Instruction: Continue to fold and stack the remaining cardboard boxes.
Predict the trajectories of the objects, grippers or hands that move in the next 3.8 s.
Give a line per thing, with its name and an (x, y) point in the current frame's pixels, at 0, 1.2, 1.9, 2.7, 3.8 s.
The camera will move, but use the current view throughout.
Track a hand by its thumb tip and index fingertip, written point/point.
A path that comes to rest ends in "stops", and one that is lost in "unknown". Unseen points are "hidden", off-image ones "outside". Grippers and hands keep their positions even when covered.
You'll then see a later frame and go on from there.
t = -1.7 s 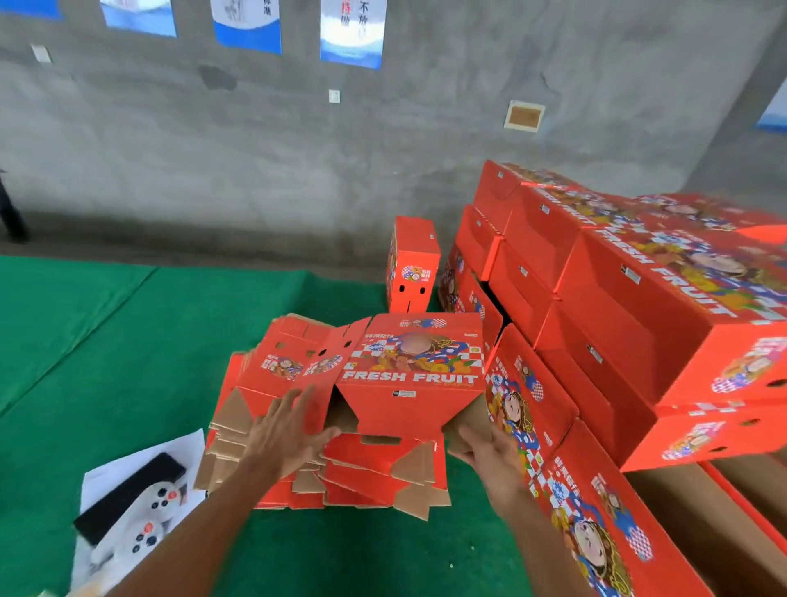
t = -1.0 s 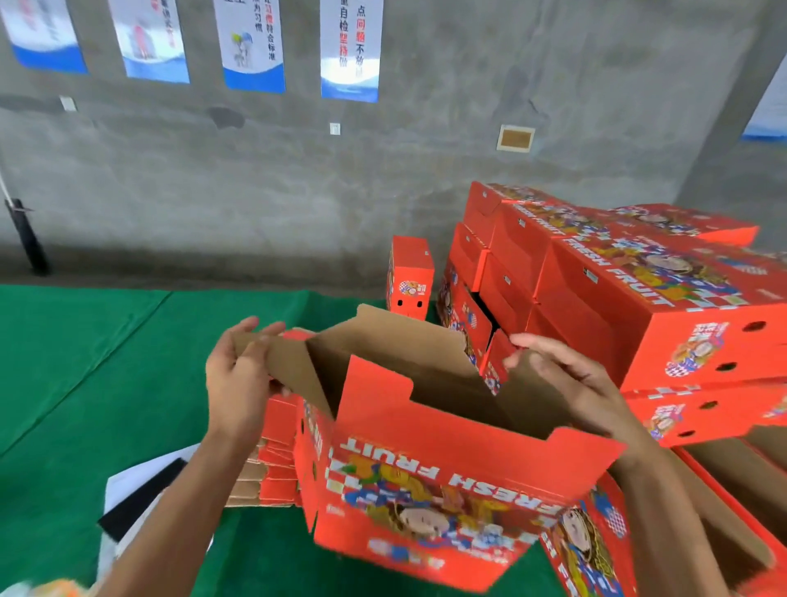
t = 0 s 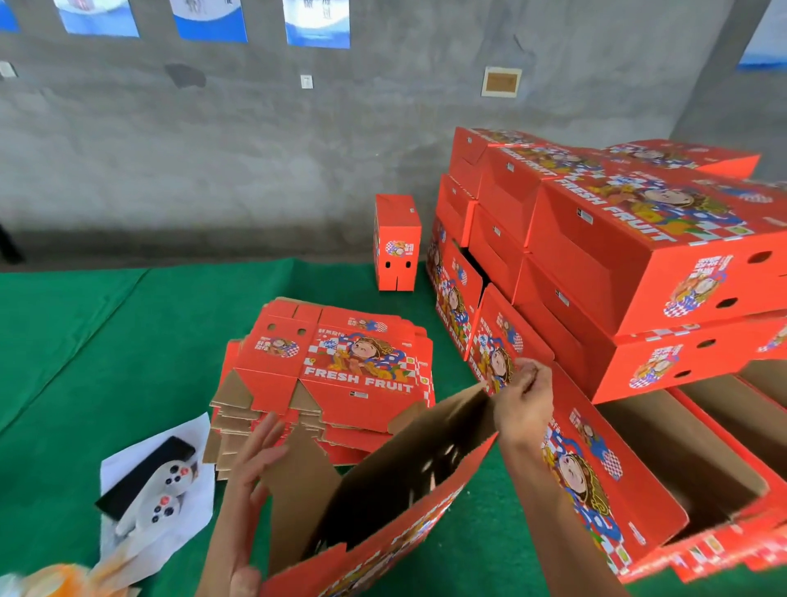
red fresh fruit cardboard box: (381, 505) (432, 482) (433, 488) (430, 506) (425, 487)
left hand: (293, 453)/(291, 413) (358, 439)/(350, 389) (361, 460)/(370, 471) (376, 447)/(401, 420) (388, 395)/(350, 367)
right hand: (530, 370)/(517, 363) (497, 401)/(473, 389) (465, 386)/(478, 397) (471, 448)/(459, 418) (521, 481)/(532, 525)

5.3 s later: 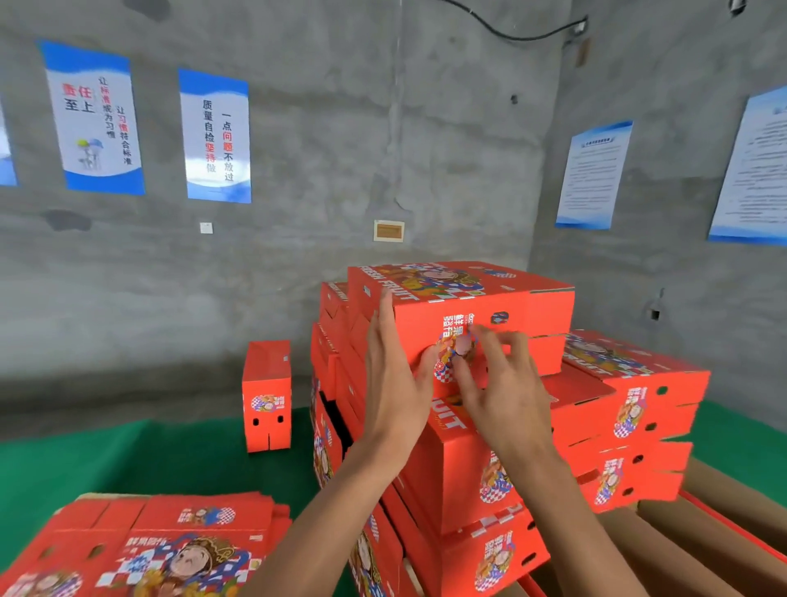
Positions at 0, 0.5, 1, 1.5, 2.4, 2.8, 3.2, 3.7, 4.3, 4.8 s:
red fresh fruit cardboard box: (461, 320) (409, 293) (400, 293) stops
red fresh fruit cardboard box: (160, 550) (160, 550) (160, 550) (160, 550) outside outside outside (144, 577) outside outside
left hand: (431, 344)/(385, 290) (383, 348)/(360, 309) (336, 356)/(337, 316) outside outside outside outside outside outside outside
right hand: (459, 355)/(469, 328) (393, 327)/(429, 293) (348, 334)/(359, 327) outside outside outside outside outside/(250, 592) outside/(232, 592) outside

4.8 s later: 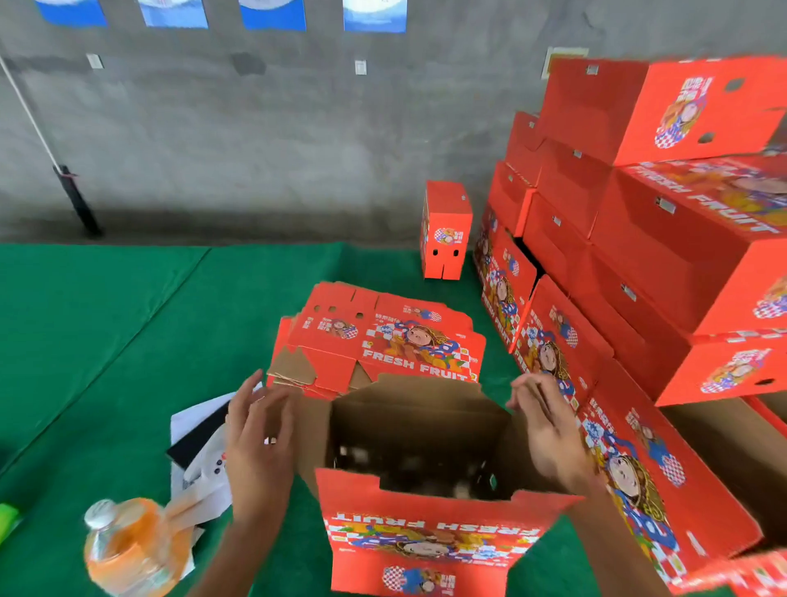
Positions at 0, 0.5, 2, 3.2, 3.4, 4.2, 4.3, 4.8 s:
red fresh fruit cardboard box: (424, 486) (422, 486) (461, 490) (452, 501) (454, 458) (691, 97) (785, 88) outside
left hand: (285, 409)/(291, 400) (330, 471)/(342, 440) (418, 459)/(412, 428) (417, 408)/(371, 385) (414, 373)/(364, 337) (650, 34)/(553, 18) (765, 30)/(631, 20) outside/(756, 84)
right hand: (518, 388)/(511, 392) (529, 386)/(517, 398) (497, 454)/(505, 398) (551, 485)/(526, 548) (543, 466)/(526, 495) outside outside outside

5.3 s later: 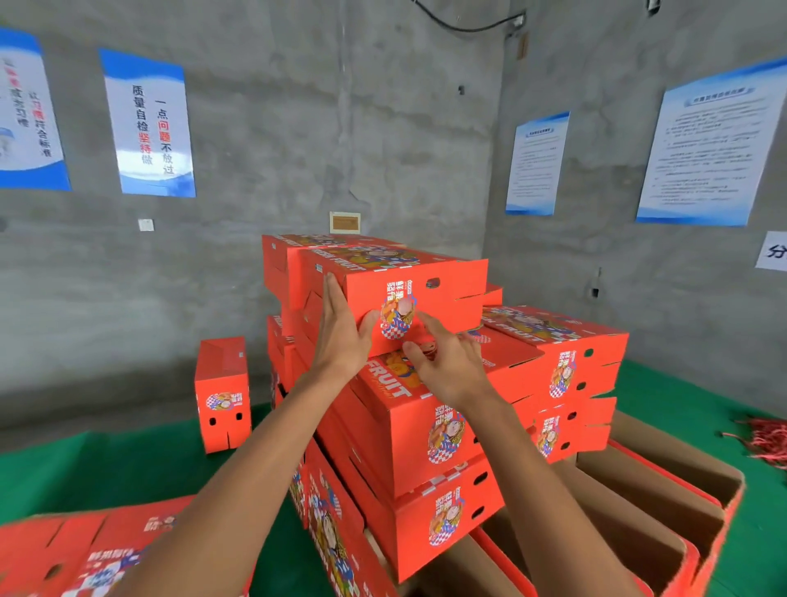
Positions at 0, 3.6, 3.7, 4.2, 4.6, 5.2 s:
red fresh fruit cardboard box: (393, 295) (376, 296) stops
red fresh fruit cardboard box: (98, 554) outside outside outside outside outside
left hand: (375, 309)/(327, 276) outside outside outside outside outside
right hand: (409, 340)/(414, 308) outside outside outside outside outside

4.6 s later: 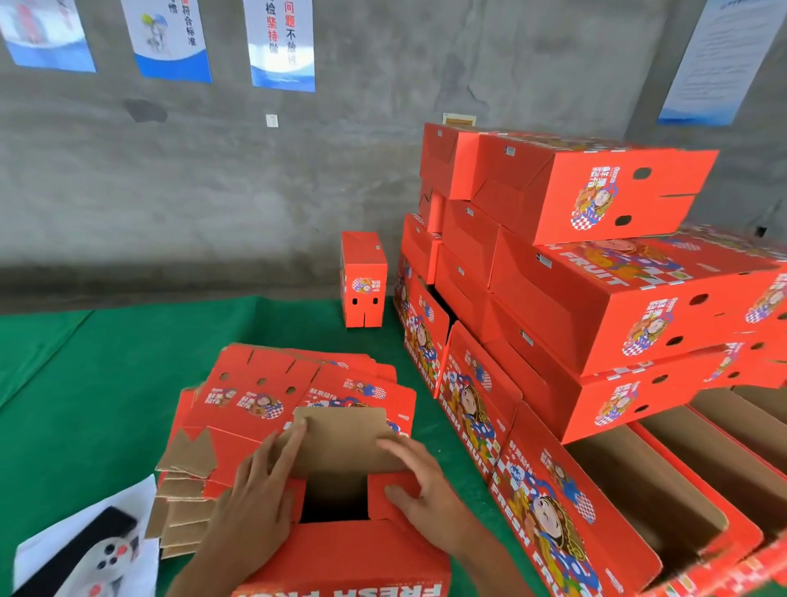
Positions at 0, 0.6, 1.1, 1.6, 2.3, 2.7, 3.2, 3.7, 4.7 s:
red fresh fruit cardboard box: (578, 191) (578, 191) (578, 191) (578, 191) (578, 191) (578, 191) (578, 191) (606, 179) (572, 191)
red fresh fruit cardboard box: (344, 517) (337, 551) (334, 572) (328, 548) outside outside outside outside (721, 165)
left hand: (291, 486)/(295, 418) (335, 505)/(313, 447) (338, 483)/(299, 458) (323, 419)/(278, 414) (656, 167)/(519, 78) outside outside (749, 195)/(729, 127) (607, 210)/(611, 143)
right hand: (391, 491)/(378, 447) (360, 503)/(370, 451) (438, 497)/(422, 550) (432, 511)/(443, 558) (735, 287)/outside outside outside outside (689, 210)/(676, 203)

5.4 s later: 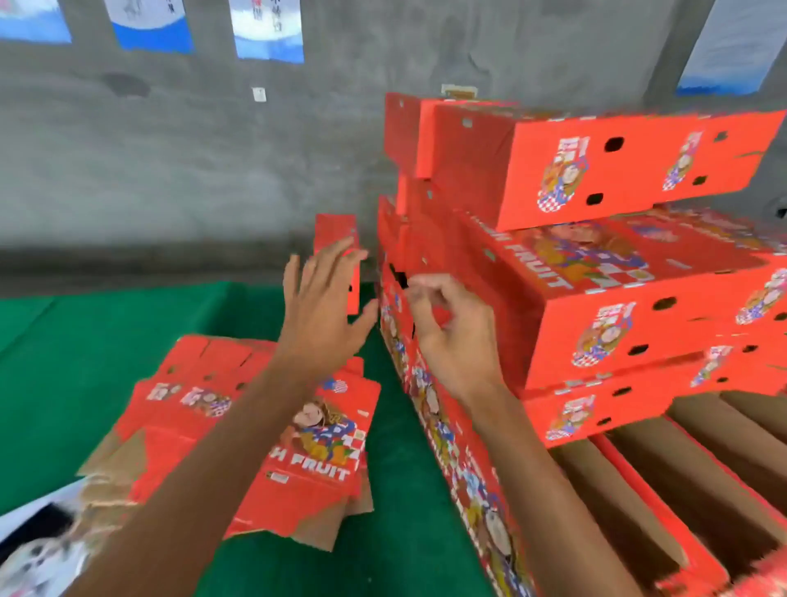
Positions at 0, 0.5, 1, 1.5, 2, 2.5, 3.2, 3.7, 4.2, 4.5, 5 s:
red fresh fruit cardboard box: (252, 437) (229, 442) (244, 430) (116, 500) outside outside outside (226, 578) (225, 573) (217, 589) (237, 589)
left hand: (372, 302)/(361, 252) (209, 543)/(196, 455) (165, 477)/(178, 467) (1, 359)/(13, 351) (97, 449)/(133, 424) (176, 506)/(116, 438) (180, 510)/(209, 435) (211, 517)/(242, 472) (219, 482)/(219, 419) (212, 489)/(208, 416) (257, 509)/(239, 435)
right hand: (420, 291)/(413, 287) (309, 519)/(325, 548) (366, 463)/(359, 458) (394, 351)/(384, 381) (382, 450)/(366, 452) (401, 441)/(376, 448) (322, 469)/(318, 447) (308, 434)/(328, 463) (316, 446)/(324, 420) (321, 474)/(312, 447) (293, 509)/(322, 450)

